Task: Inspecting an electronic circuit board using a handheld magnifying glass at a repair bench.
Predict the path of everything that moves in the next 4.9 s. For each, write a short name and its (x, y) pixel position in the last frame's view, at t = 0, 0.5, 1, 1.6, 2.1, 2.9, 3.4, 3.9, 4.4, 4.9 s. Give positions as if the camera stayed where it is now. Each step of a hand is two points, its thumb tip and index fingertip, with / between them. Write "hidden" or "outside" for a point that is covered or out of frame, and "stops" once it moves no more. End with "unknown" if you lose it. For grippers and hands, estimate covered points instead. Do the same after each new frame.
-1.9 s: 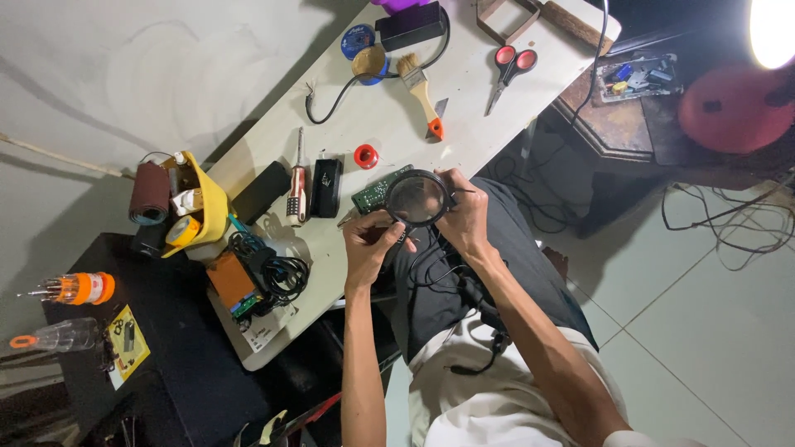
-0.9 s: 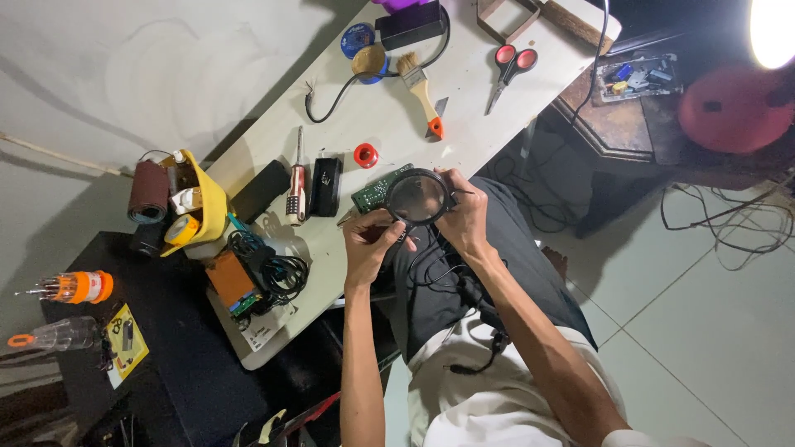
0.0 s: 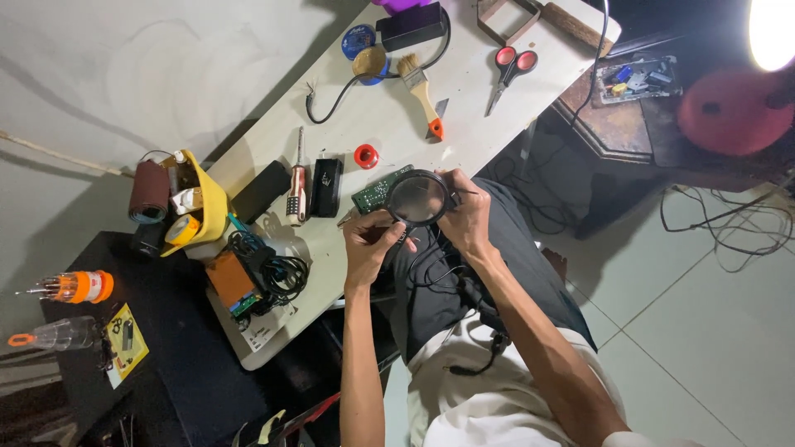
thin metal probe tool: (460, 190) (460, 190) (460, 191) (463, 189) (460, 190) (459, 189) (460, 190) (465, 189) (520, 197) (514, 211)
right hand: (428, 188)/(434, 184) (426, 187)/(433, 182) (425, 191)/(434, 184) (432, 185)/(438, 182) (426, 190)/(434, 185) (427, 189)/(433, 181) (427, 189)/(433, 185) (430, 186)/(434, 180) (499, 193)/(498, 192) (505, 210)/(502, 206)

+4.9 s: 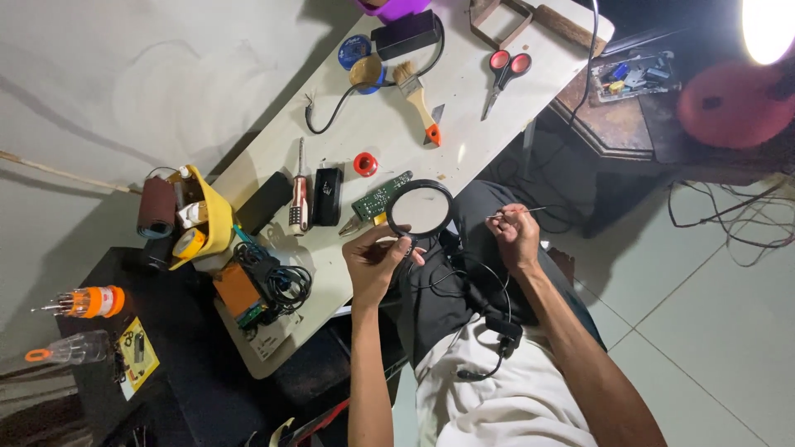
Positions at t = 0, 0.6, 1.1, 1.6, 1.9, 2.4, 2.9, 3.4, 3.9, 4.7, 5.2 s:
thin metal probe tool: (517, 212) (516, 212) (515, 210) (474, 183) (460, 192) stops
right hand: (507, 211)/(505, 208) (506, 212)/(503, 206) (504, 210)/(502, 205) (434, 192)/(439, 186) (427, 196)/(433, 190) (427, 190)/(432, 190) (426, 197)/(431, 197) (426, 193)/(433, 195) (420, 195)/(430, 193) stops

